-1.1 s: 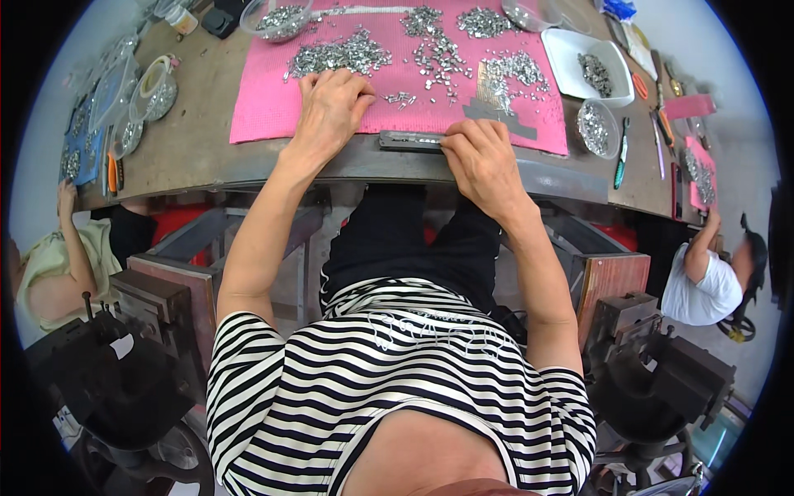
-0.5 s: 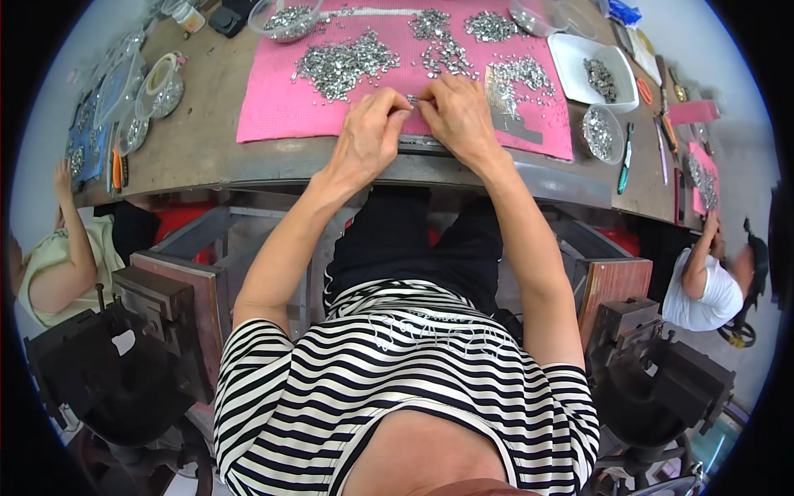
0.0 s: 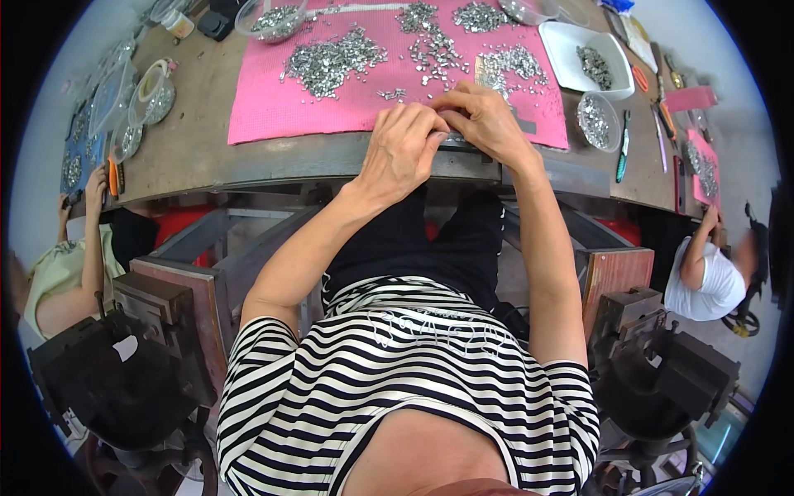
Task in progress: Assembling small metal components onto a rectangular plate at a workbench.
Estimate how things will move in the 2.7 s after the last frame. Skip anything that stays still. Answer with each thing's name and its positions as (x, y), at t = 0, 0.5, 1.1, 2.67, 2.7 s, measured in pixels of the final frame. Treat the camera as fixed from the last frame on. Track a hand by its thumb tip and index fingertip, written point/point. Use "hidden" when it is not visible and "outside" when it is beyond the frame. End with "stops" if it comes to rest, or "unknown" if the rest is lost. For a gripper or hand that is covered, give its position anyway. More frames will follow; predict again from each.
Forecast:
small silver metal component: (428, 115) (452, 136) hidden hidden hidden
left hand: (441, 135)/(439, 131) (444, 140)/(443, 133) (431, 150)/(439, 125) (346, 51)/(341, 38) (360, 65)/(353, 48)
right hand: (443, 113)/(439, 106) (453, 110)/(454, 103) (457, 136)/(460, 130) (484, 161)/(490, 129) (485, 167)/(491, 130)

